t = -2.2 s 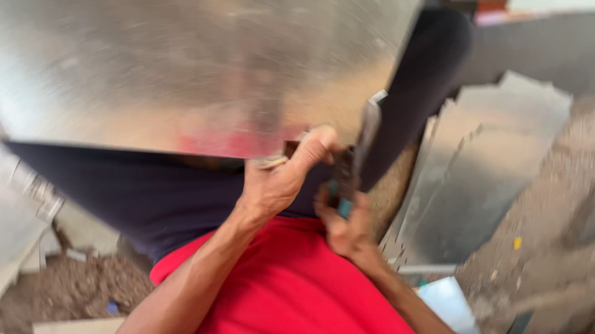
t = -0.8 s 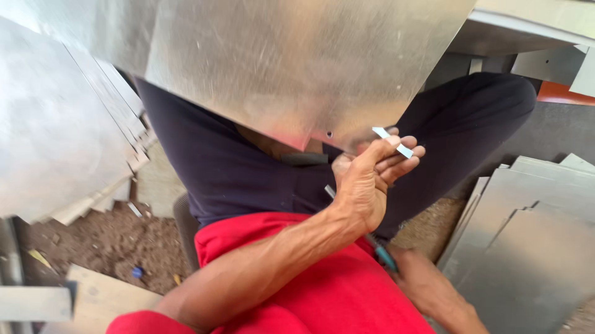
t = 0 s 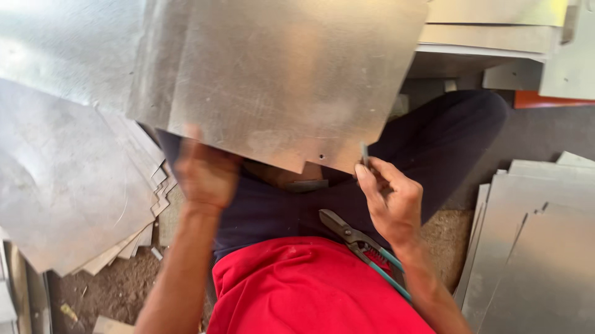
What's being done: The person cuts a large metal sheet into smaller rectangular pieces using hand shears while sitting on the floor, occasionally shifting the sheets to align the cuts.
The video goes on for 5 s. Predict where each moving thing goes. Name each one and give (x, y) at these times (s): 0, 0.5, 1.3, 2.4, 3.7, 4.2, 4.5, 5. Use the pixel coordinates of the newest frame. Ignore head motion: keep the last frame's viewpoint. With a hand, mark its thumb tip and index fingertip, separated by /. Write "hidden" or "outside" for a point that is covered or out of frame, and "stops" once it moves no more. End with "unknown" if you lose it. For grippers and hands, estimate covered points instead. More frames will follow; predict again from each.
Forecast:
large notched metal sheet: (232, 70) (260, 47) outside hidden hidden hidden hidden hidden
large metal sheet with embossed ring: hidden hidden outside outside (304, 42) (326, 76) (314, 100) (352, 113)
small brown metal template: hidden (385, 201) (385, 201) (385, 201) (385, 201) (395, 197) (447, 220) (452, 239)
left hand: (196, 136)/(211, 118) (209, 139)/(215, 161) outside (273, 79)/(288, 80) (208, 150)/(205, 168) (333, 209)/(322, 205) (393, 174)/(461, 149) (400, 164)/(465, 154)
right hand: (361, 177)/(369, 157) (456, 143)/(450, 132) outside outside (541, 200)/(536, 200) (404, 210)/(425, 202) (470, 229)/(472, 216) (458, 225)/(467, 215)

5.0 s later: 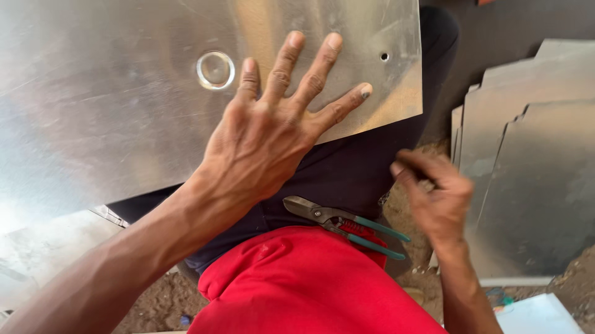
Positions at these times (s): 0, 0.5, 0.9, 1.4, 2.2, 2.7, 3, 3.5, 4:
metal shears with teal handles: (338, 222) (338, 222) (338, 222) (338, 222) (338, 222) (390, 207) (341, 185) (290, 192) (308, 169)
large metal sheet with embossed ring: (195, 88) (220, 73) (217, 80) (225, 86) (212, 103) (160, 177) (136, 198) (127, 218) (140, 193)
small brown metal template: (412, 169) (411, 127) (322, 161) (424, 121) (403, 161) (376, 138) (360, 124) stops
left hand: (295, 123)/(358, 86) (298, 109)/(352, 73) (303, 110)/(351, 73) (300, 116)/(352, 80) (337, 210)/(352, 179) (197, 226)/(201, 213) (169, 258)/(168, 249) (183, 265)/(184, 246) (164, 249)/(171, 244)
right hand: (395, 164)/(403, 149) (398, 114)/(405, 102) (353, 143)/(362, 133) (424, 115)/(425, 97) (381, 187)/(385, 152) (381, 237)/(379, 223) (360, 234)/(339, 213) (302, 244)/(291, 224) (329, 200)/(329, 193)

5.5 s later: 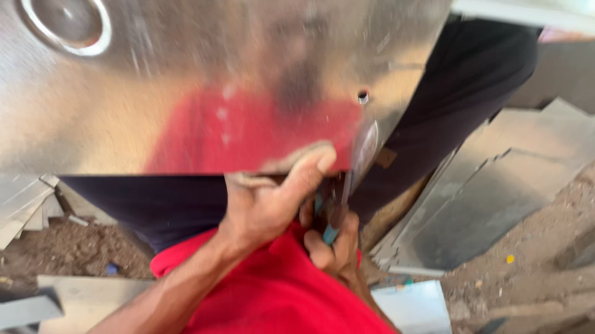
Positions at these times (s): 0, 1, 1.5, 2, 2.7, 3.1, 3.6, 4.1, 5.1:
metal shears with teal handles: (346, 186) (361, 213) (437, 183) (438, 167) (276, 236) (174, 231) (193, 218) (183, 224) (367, 185)
large metal sheet with embossed ring: (214, 83) (186, 70) outside (273, 15) (53, 78) (37, 111) (41, 122) (36, 109) (181, 35)
left hand: (322, 168)/(321, 153) (306, 187)/(312, 171) (387, 107)/(386, 93) (407, 113)/(407, 97) (121, 175)/(121, 176) (126, 212)/(111, 196) (130, 225)/(102, 185) (123, 234)/(103, 210) (303, 117)/(311, 104)
right hand: (318, 238)/(316, 213) (349, 213)/(346, 197) (334, 229)/(321, 190) (339, 215)/(330, 203) (344, 244)/(321, 208) (314, 224)/(280, 179) (314, 208)/(316, 195) (307, 207)/(307, 193) (328, 224)/(320, 209)

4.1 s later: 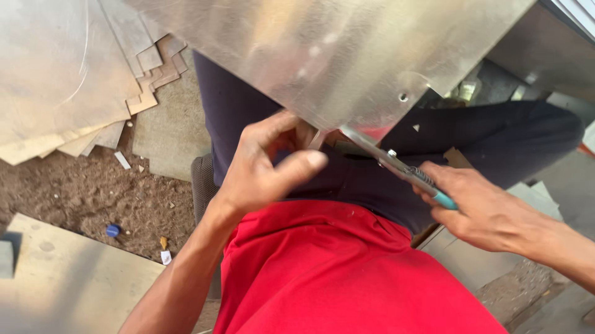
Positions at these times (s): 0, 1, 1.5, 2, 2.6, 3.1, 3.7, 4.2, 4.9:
metal shears with teal handles: (398, 167) (462, 187) (444, 185) (463, 164) (474, 164) (514, 174) (439, 230) (482, 262) (479, 266)
large metal sheet with embossed ring: (335, 46) (441, 42) (427, 21) (421, 34) (427, 33) (414, 35) (551, 46) hidden hidden
left hand: (327, 162)/(319, 138) (476, 128)/(476, 123) (420, 83)/(418, 78) (452, 87)/(445, 82) (518, 107)/(518, 93) (547, 101)/(534, 103) (543, 165)/(530, 123) (518, 220)/(566, 209) (503, 208)/(517, 188)
right hand: (429, 206)/(427, 196) (434, 230)/(422, 217) (448, 241)/(433, 210) (477, 216)/(466, 201) (431, 212)/(424, 194) (496, 227)/(516, 221) (448, 280)/(445, 263) (459, 282)/(483, 267) (458, 303)/(446, 287)

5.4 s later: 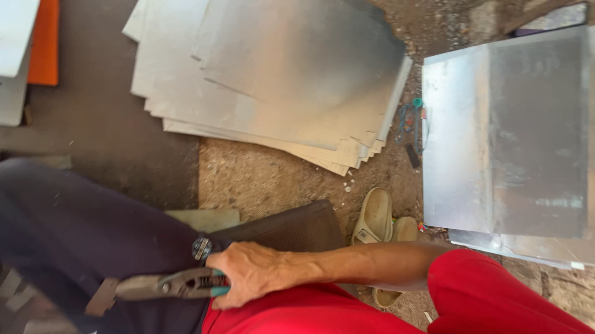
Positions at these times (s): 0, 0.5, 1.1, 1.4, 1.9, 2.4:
metal shears with teal handles: (181, 285) (201, 249) outside outside outside outside
left hand: (108, 250)/(117, 240) outside outside outside outside outside
right hand: (218, 308)/(223, 277) (219, 278)/(219, 250) outside outside outside outside

